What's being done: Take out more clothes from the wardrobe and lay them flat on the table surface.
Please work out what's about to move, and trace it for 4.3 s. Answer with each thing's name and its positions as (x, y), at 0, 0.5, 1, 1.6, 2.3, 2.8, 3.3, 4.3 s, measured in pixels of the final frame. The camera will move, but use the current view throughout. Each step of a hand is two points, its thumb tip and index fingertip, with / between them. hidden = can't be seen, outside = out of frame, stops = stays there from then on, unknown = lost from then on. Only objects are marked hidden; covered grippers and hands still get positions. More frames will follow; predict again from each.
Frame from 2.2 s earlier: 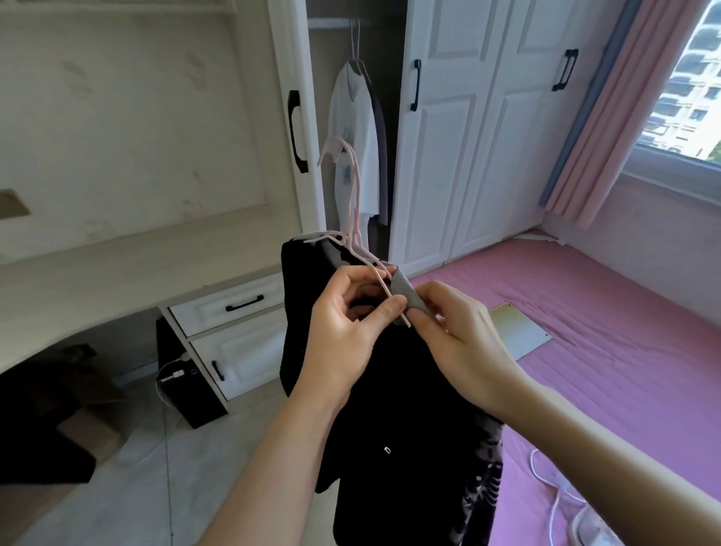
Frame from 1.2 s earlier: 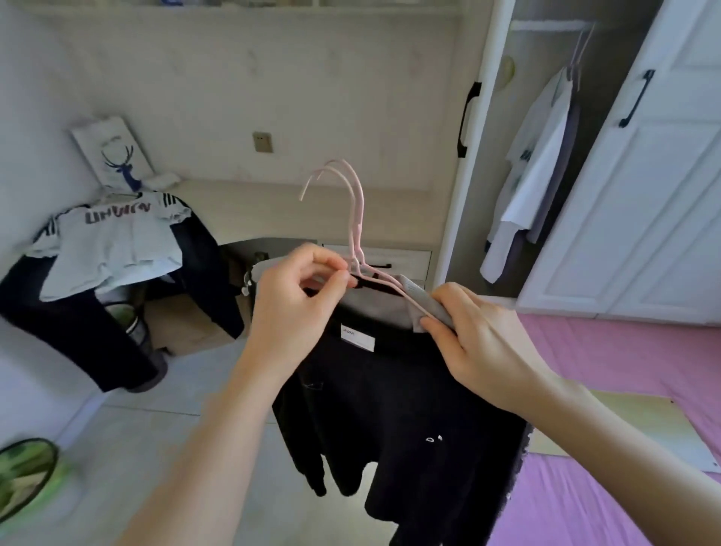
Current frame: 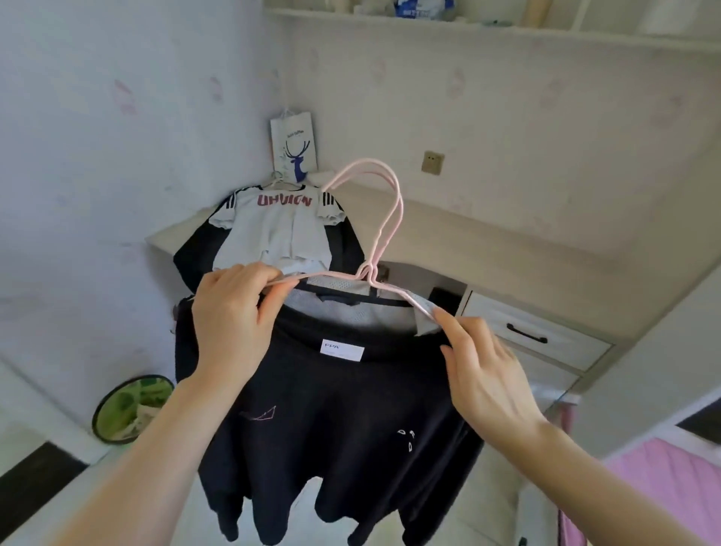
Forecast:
black and camouflage tops on pink hangers: (336, 417) (300, 357) (303, 286) (288, 219) (269, 169) (277, 186) (283, 231) (289, 251)
left hand: (288, 270)/(273, 284) (246, 226)/(240, 233) (250, 153)/(245, 161) (237, 102)/(235, 104) (228, 55)/(227, 58) (247, 93)/(247, 99) (261, 155)/(260, 159) (243, 189)/(246, 184)
right hand: (454, 353)/(444, 306) (395, 284)/(372, 242) (364, 197)/(348, 167) (328, 118)/(319, 111) (300, 69)/(294, 64) (299, 102)/(296, 100) (302, 161)/(301, 160) (314, 183)/(311, 178)

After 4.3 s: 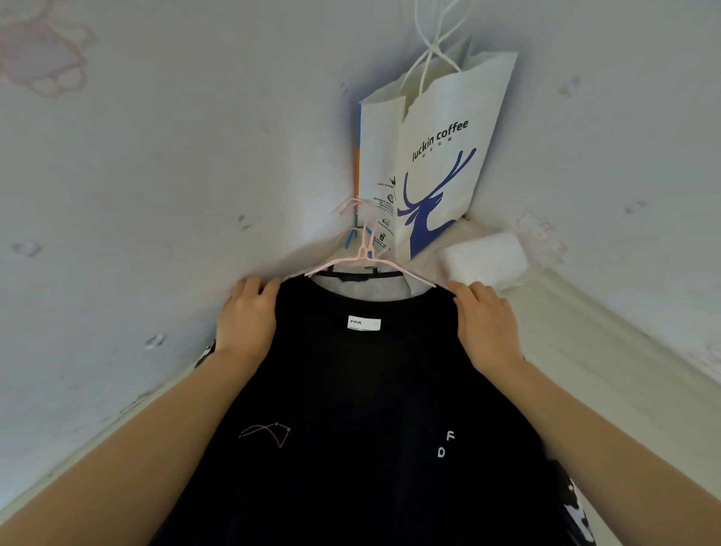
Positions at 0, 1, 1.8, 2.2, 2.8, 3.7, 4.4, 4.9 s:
black and camouflage tops on pink hangers: (360, 450) (359, 467) (337, 490) (337, 490) (337, 490) (337, 490) hidden hidden
left hand: (255, 320)/(268, 296) (316, 337)/(303, 303) outside outside unknown
right hand: (463, 309)/(454, 288) (440, 347)/(445, 315) outside outside unknown

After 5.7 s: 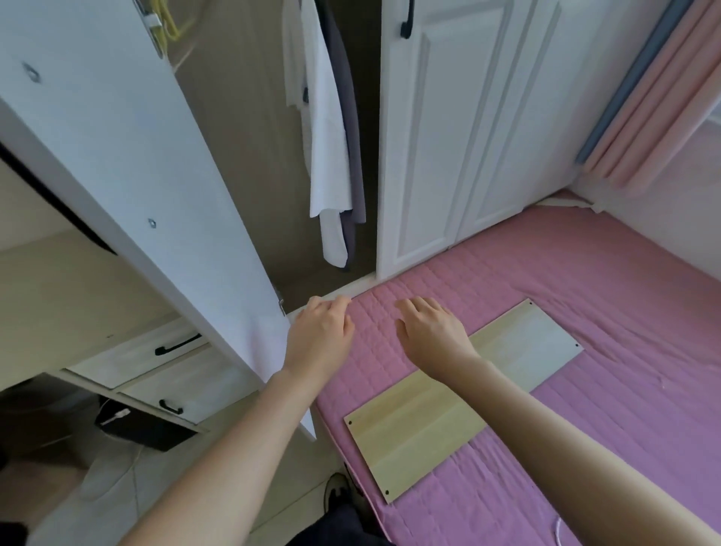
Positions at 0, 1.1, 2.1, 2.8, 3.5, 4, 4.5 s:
white printed T-shirt and grey garment on hangers: (327, 135) (327, 135) (323, 138) (336, 118) (330, 109) (349, 177) (366, 233)
left hand: (348, 314)/(348, 297) (326, 72)/(312, 49) outside outside outside (307, 1)/(322, 12) (347, 63)/(338, 66)
right hand: (401, 317)/(400, 312) (344, 70)/(344, 30) (331, 14)/outside outside outside (350, 34)/(339, 32) (382, 92)/(363, 93)

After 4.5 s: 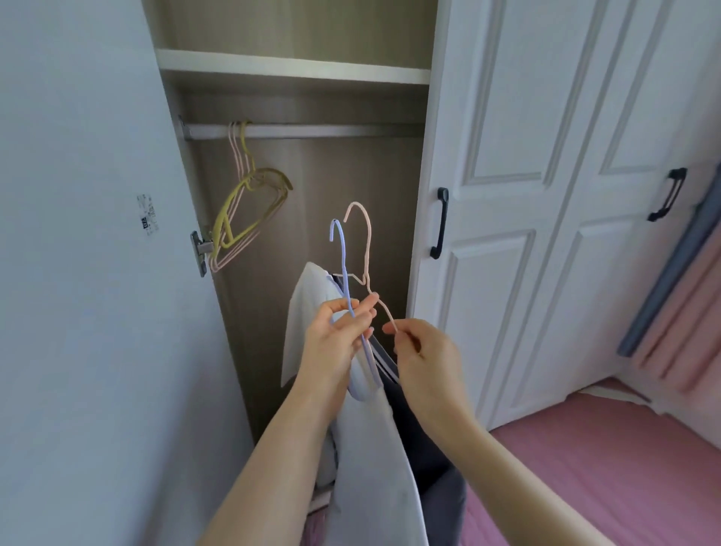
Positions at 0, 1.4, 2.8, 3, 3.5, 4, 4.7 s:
left hand: (371, 300)/(362, 300) outside unknown
right hand: (405, 331)/(384, 329) outside unknown

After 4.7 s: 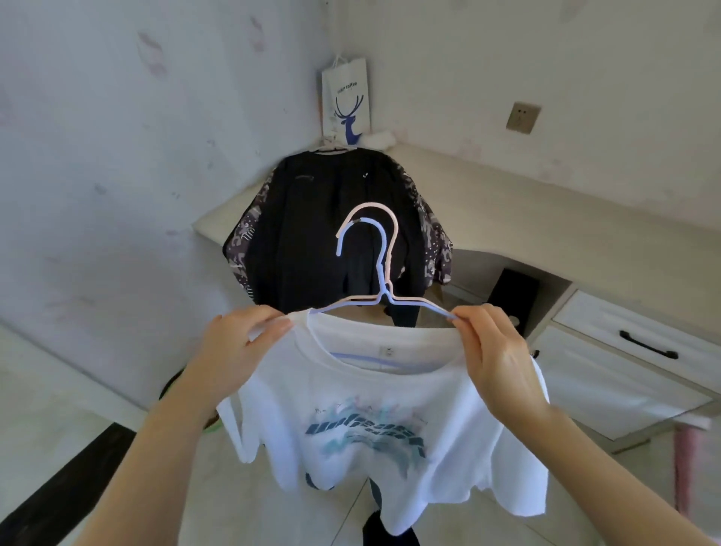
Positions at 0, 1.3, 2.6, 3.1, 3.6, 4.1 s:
white printed T-shirt and grey garment on hangers: (372, 428) (347, 201) (340, 228) (344, 242) (341, 244) (339, 224)
left hand: (288, 317)/(290, 327) (277, 83)/(275, 85) (297, 147)/(296, 150) (301, 163)/(295, 164) (289, 164)/(288, 165) (288, 139)/(287, 134)
right hand: (463, 319)/(453, 315) (388, 68)/(383, 67) (356, 135)/(358, 141) (362, 149)/(365, 152) (379, 164)/(376, 159) (377, 137)/(368, 129)

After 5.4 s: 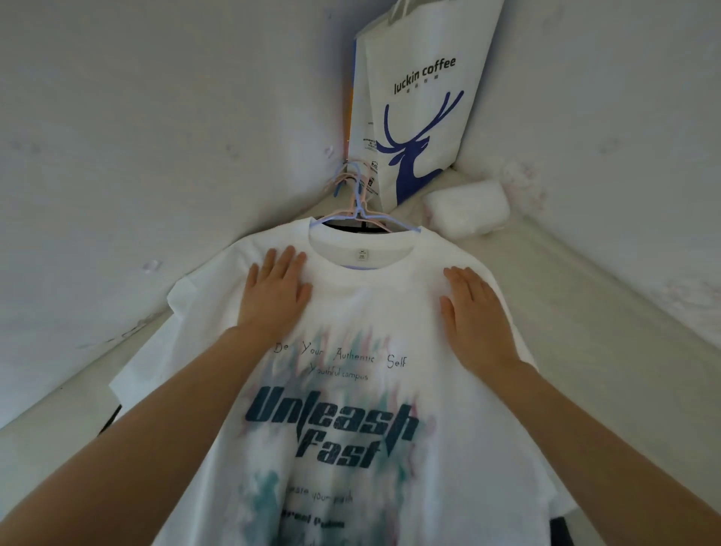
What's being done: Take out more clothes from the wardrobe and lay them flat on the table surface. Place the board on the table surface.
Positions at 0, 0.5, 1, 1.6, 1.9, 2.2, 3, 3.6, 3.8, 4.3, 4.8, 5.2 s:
left hand: (304, 281)/(297, 251) (303, 450)/(319, 414) outside outside unknown
right hand: (447, 298)/(450, 278) (430, 478)/(445, 434) outside outside unknown

